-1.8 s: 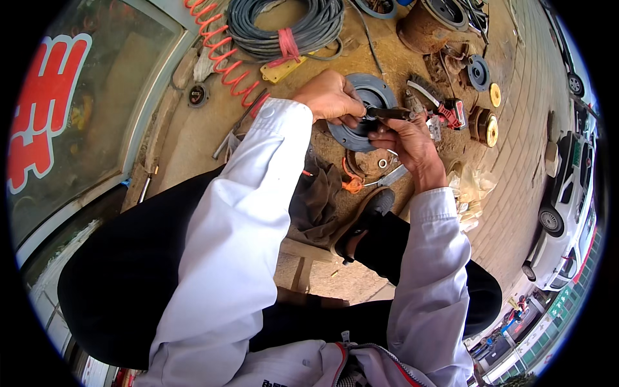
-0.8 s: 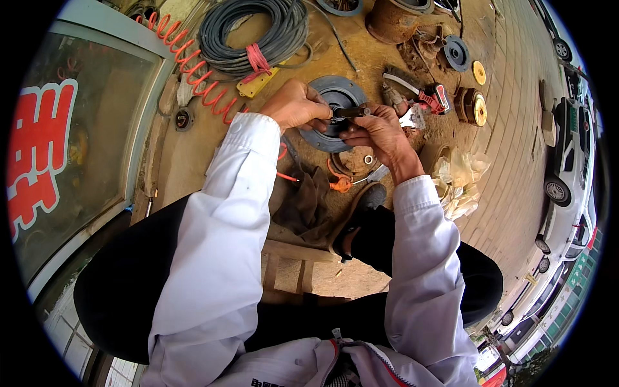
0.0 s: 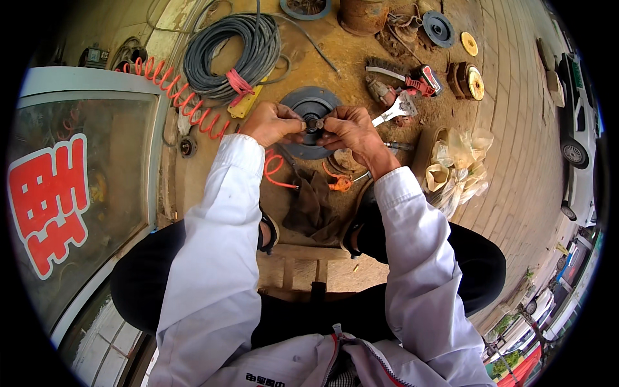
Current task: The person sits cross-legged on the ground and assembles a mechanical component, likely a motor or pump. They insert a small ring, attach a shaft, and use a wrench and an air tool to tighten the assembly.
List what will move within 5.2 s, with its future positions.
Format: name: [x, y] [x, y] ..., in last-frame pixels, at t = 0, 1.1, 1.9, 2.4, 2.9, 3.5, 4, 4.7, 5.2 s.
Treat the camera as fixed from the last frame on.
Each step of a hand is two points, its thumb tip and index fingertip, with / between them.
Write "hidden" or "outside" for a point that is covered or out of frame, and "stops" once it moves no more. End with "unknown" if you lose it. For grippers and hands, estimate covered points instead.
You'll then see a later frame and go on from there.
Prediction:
left hand: [302, 125]/[300, 125] [301, 125]/[299, 124] [304, 125]/[300, 125] [303, 124]/[300, 123] [304, 124]/[302, 124] [294, 119]/[295, 119] [273, 113]/[273, 113] [276, 115]/[277, 113] [279, 118]/[279, 116]
right hand: [325, 122]/[323, 125] [322, 120]/[320, 125] [323, 121]/[321, 126] [323, 119]/[321, 123] [324, 119]/[321, 121] [338, 124]/[333, 126] [334, 136]/[336, 124] [328, 138]/[336, 119] [322, 138]/[329, 120]

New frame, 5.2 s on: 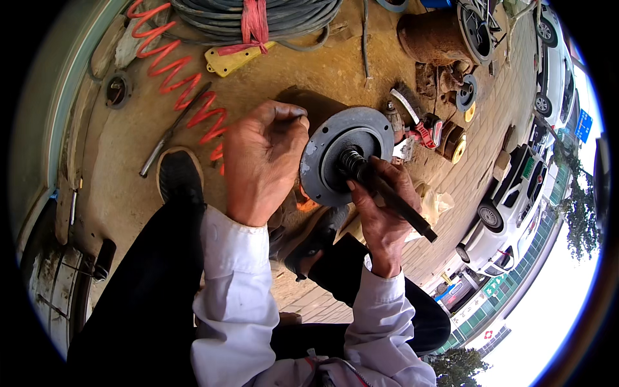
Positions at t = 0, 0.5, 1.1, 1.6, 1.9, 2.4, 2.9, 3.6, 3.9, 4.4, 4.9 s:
small metal ring: hidden [346, 180] [335, 172] [341, 175] [391, 197] [408, 335] [378, 349] [376, 349] [385, 361] [366, 330] [359, 342]
brown cloth rag: [282, 224] [282, 224] [282, 224] [274, 221] [304, 256] outside outside outside outside [371, 383] [360, 377]
left hand: [304, 123]/[303, 117] [243, 114]/[236, 101] [270, 180]/[265, 175] [259, 201]/[238, 195] [307, 223]/[292, 214] [373, 376]/[376, 356] [361, 380]/[366, 366] [360, 381]/[355, 368] [359, 380]/[342, 374] [343, 364]/[361, 352] [345, 350]/[349, 339]
right hand: [351, 181]/[372, 163] [358, 190]/[360, 183] [334, 180]/[345, 171] [338, 183]/[348, 177] [390, 208]/[399, 203] [401, 346]/[416, 339] [375, 361]/[387, 354] [381, 358]/[390, 353] [392, 368]/[397, 362] [366, 339]/[376, 336] [354, 352]/[378, 354]

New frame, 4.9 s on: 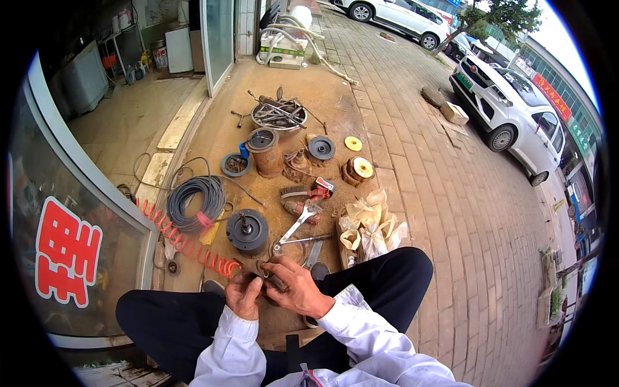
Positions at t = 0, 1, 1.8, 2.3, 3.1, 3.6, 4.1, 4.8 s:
left hand: [258, 280]/[259, 274] [269, 284]/[262, 277] [259, 279]/[258, 279] [260, 280]/[261, 280] [274, 285]/[269, 280] [259, 277]/[263, 277] [274, 289]/[270, 281] [257, 280]/[262, 271]
right hand: [270, 282]/[265, 266] [270, 268]/[271, 282] [271, 289]/[259, 271] [269, 282]/[272, 275] [270, 270]/[278, 281] [272, 287]/[265, 271] [271, 270]/[282, 284] [274, 286]/[265, 268]

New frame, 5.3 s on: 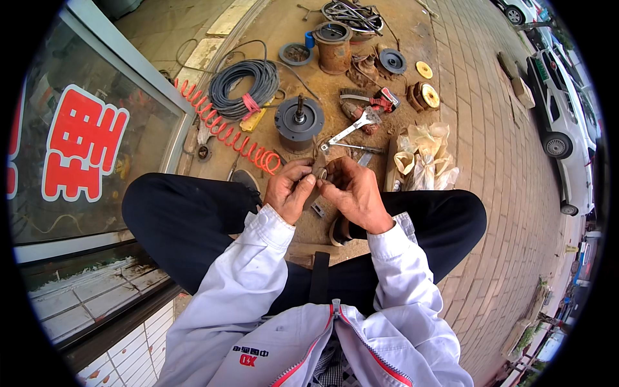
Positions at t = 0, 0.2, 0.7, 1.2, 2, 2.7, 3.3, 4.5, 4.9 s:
small metal ring: [322, 175] [322, 175] [332, 165] [320, 173] hidden hidden hidden [309, 176] hidden
brown cloth rag: [314, 182] [318, 175] [307, 178] [309, 179] [312, 180] [308, 186] [310, 190] [301, 193] [307, 195]
left hand: [313, 178]/[314, 174] [315, 180]/[314, 172] [298, 167]/[306, 168] [305, 175]/[310, 172] [317, 185]/[315, 173] [304, 173]/[306, 173] [308, 178]/[307, 175] [295, 172]/[299, 175] [301, 175]/[303, 175]
right hand: [323, 184]/[329, 173] [325, 174]/[327, 186] [330, 173]/[336, 160] [321, 182]/[324, 160] [323, 167]/[321, 189] [316, 189]/[316, 167] [318, 172]/[321, 181] [315, 187]/[318, 176] [313, 176]/[323, 181]

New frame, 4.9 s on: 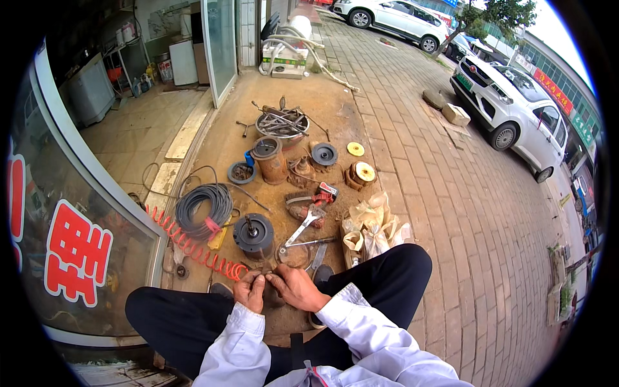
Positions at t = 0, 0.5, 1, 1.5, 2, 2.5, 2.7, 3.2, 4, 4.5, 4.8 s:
brown cloth rag: [270, 291] [274, 292] [266, 288] [271, 290] [273, 277] [261, 272] [260, 277] [251, 284] [253, 276] [259, 282] [270, 289]
left hand: [261, 277]/[263, 277] [269, 281]/[268, 279] [260, 277]/[263, 277] [261, 279]/[265, 279] [269, 278]/[270, 274] [251, 272]/[254, 267] [242, 270]/[244, 266] [220, 268]/[220, 267] [236, 227]/[233, 222] [242, 249]/[239, 246] [274, 278]/[270, 276]
right hand: [269, 276]/[280, 278] [271, 271]/[278, 283] [274, 289]/[268, 273] [270, 277]/[281, 278] [278, 264]/[277, 280] [281, 269]/[272, 272] [283, 267]/[275, 270] [285, 264]/[281, 269] [281, 267]/[279, 275] [278, 266]/[275, 275] [285, 256]/[281, 263]

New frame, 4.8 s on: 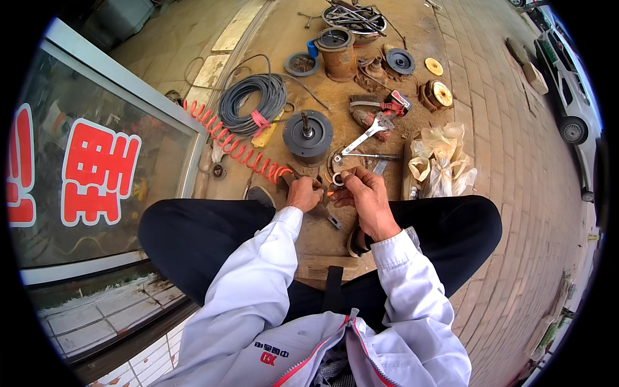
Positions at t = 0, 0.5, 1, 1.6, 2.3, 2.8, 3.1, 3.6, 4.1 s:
small metal ring: [339, 179] [365, 155] [353, 156] [330, 151] [323, 118] [315, 116] [315, 118] [313, 122] [312, 128]
left hand: [322, 191]/[318, 187] [304, 161]/[299, 164] [302, 175]/[302, 173] [311, 167]/[311, 162] [300, 162]/[301, 160] [272, 159]/[275, 158] [276, 161]/[278, 159] stops
right hand: [345, 172]/[337, 179] [373, 154]/[366, 155] [360, 153]/[354, 154] [337, 151]/[333, 152] [324, 128]/[329, 115] [322, 128]/[318, 110] [322, 129]/[318, 111] [320, 131]/[316, 116] [318, 135]/[317, 122]

